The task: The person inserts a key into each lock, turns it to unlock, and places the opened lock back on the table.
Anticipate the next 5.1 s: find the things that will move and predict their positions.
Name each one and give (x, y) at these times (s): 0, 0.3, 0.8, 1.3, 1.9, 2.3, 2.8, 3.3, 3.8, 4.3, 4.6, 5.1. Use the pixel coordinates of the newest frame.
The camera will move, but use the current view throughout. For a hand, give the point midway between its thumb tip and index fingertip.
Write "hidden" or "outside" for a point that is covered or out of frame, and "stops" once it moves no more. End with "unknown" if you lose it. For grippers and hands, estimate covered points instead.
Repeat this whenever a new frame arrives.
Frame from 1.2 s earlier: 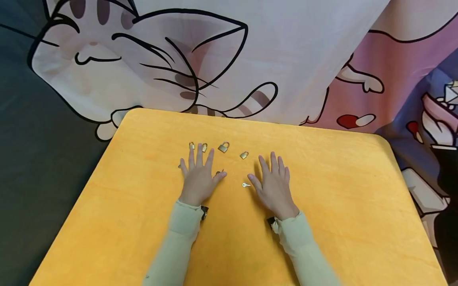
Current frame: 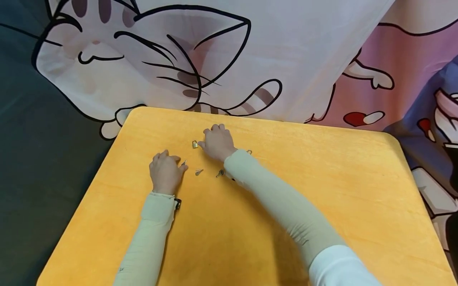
small brass padlock: (195, 145) (195, 145) hidden hidden (200, 136) (222, 130) (260, 131) (271, 147) (269, 153) stops
small silver key: (183, 164) (183, 164) hidden hidden hidden hidden (216, 142) (245, 149) (256, 152) (259, 155) stops
left hand: (181, 163) (183, 166) (184, 165) (184, 165) (185, 159) (196, 151) (214, 141) (243, 145) (254, 150) (257, 152) stops
right hand: (201, 137) (196, 137) (192, 146) (191, 148) (196, 140) (219, 132) (255, 131) (270, 141) (268, 151) (267, 154) stops

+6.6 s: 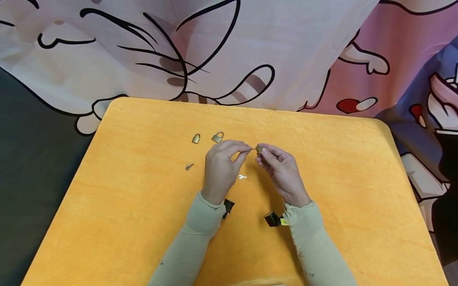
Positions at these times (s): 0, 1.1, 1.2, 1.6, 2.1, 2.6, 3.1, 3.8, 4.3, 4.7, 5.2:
small brass padlock: (259, 149) (260, 152) (260, 151) (260, 151) (259, 152) (258, 152) (258, 153) (256, 154) (255, 154) (255, 154) (250, 158)
small silver key: (253, 149) (254, 152) (253, 152) (254, 152) (253, 152) (253, 152) (252, 153) (252, 154) (250, 154) (248, 155) (245, 159)
right hand: (259, 148) (259, 148) (260, 148) (259, 148) (257, 150) (257, 151) (257, 152) (256, 153) stops

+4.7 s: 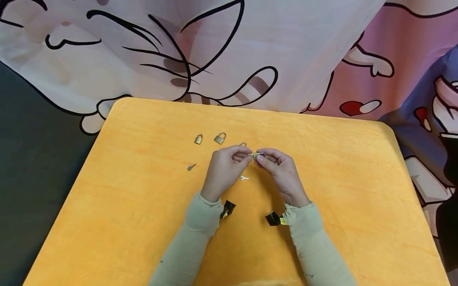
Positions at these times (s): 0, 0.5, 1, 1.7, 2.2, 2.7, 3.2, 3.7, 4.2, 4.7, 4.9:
small brass padlock: (257, 155) (252, 159) (230, 144) (192, 137) (184, 139) stops
small silver key: (250, 156) (247, 160) (225, 148) hidden hidden hidden hidden hidden (180, 145) stops
left hand: (252, 155) (256, 159) (230, 146) (190, 136) (181, 139) (179, 140) (177, 143) (188, 155) (192, 169) stops
right hand: (257, 155) (255, 156) (259, 151) (259, 152) (257, 153) (256, 153) (248, 149) (226, 136) (201, 134) (194, 138) (195, 141)

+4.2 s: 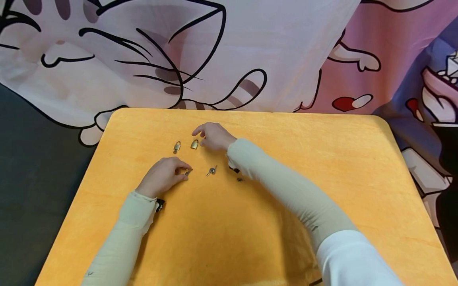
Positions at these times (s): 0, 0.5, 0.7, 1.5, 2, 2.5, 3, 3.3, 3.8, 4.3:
medium brass padlock: (195, 145) (195, 145) (194, 145) (195, 149) (214, 143) (236, 147) (249, 148) (251, 150) (252, 154) (251, 155)
small bronze key: (188, 172) (188, 171) (187, 172) hidden hidden (217, 150) (229, 153) (239, 155) (242, 154) (243, 155)
left hand: (188, 174) (188, 173) (186, 173) (181, 165) (194, 155) (214, 151) (230, 150) (238, 158) (240, 154) (242, 157)
right hand: (195, 139) (189, 143) (190, 146) (192, 151) (211, 143) (233, 147) (248, 144) (251, 148) (253, 152) (252, 153)

